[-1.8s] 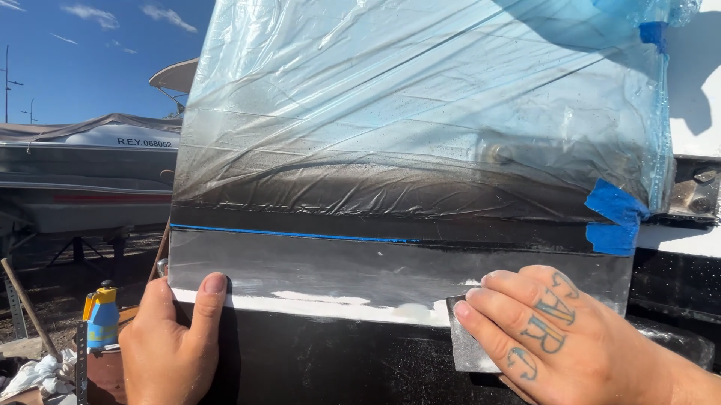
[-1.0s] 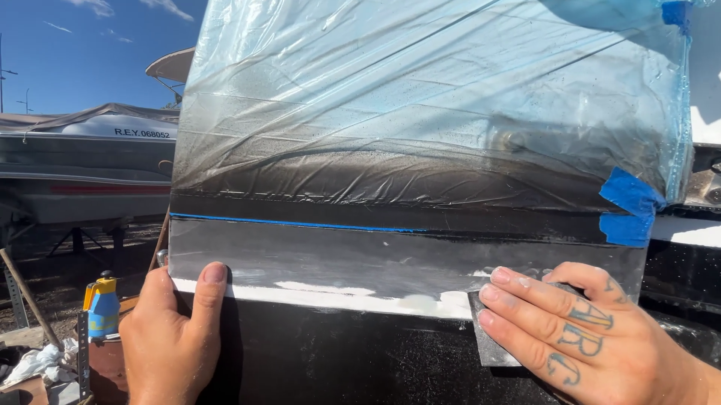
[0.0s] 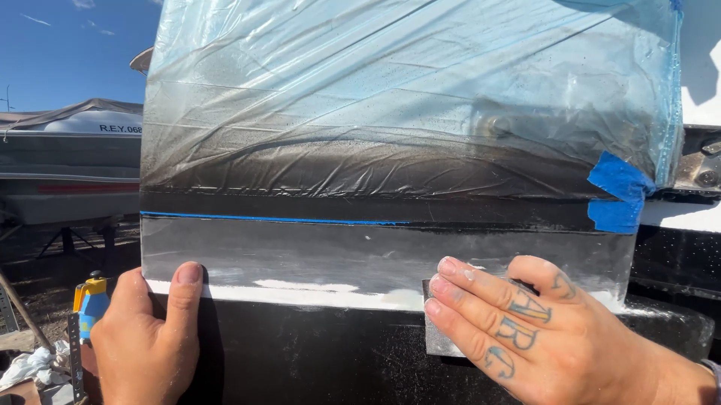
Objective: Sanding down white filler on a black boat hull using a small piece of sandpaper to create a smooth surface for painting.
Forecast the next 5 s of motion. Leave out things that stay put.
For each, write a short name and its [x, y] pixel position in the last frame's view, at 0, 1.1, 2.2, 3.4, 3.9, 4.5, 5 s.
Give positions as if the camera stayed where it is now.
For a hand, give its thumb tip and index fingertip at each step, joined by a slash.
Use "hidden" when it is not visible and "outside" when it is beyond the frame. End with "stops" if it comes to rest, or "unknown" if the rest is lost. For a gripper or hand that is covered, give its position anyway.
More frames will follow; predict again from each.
small folded gray sandpaper: [449, 320] [503, 323] [462, 327] [445, 320] [490, 336] [510, 326] [454, 334]
left hand: [189, 277]/[175, 298] [190, 273]/[171, 298] [188, 273]/[169, 306] [187, 277]/[172, 292] [186, 277]/[170, 297] [189, 280]/[170, 294] [213, 303]/[148, 269]
right hand: [482, 334]/[443, 318] [537, 356]/[481, 319] [508, 354]/[457, 321] [490, 352]/[442, 325] [526, 366]/[469, 326] [534, 368]/[483, 328] [495, 369]/[446, 328]

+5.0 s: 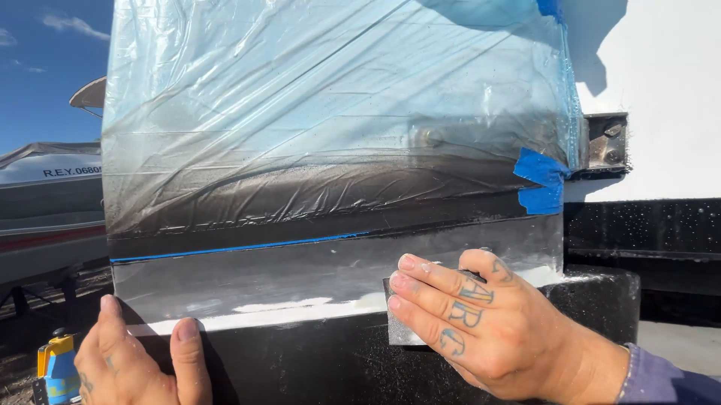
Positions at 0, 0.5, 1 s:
small folded gray sandpaper: [410, 313] [665, 402] outside
left hand: [190, 325]/[121, 304] [533, 394]/[478, 281] [464, 371]/[389, 271]
right hand: [446, 335]/[403, 308] outside/[645, 378] outside

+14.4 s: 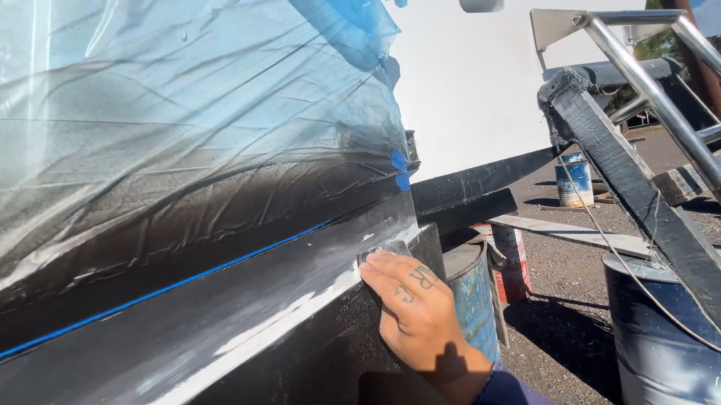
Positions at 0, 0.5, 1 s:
small folded gray sandpaper: [383, 253] [464, 240] hidden
right hand: [401, 291]/[364, 266] [497, 267]/[468, 244] unknown

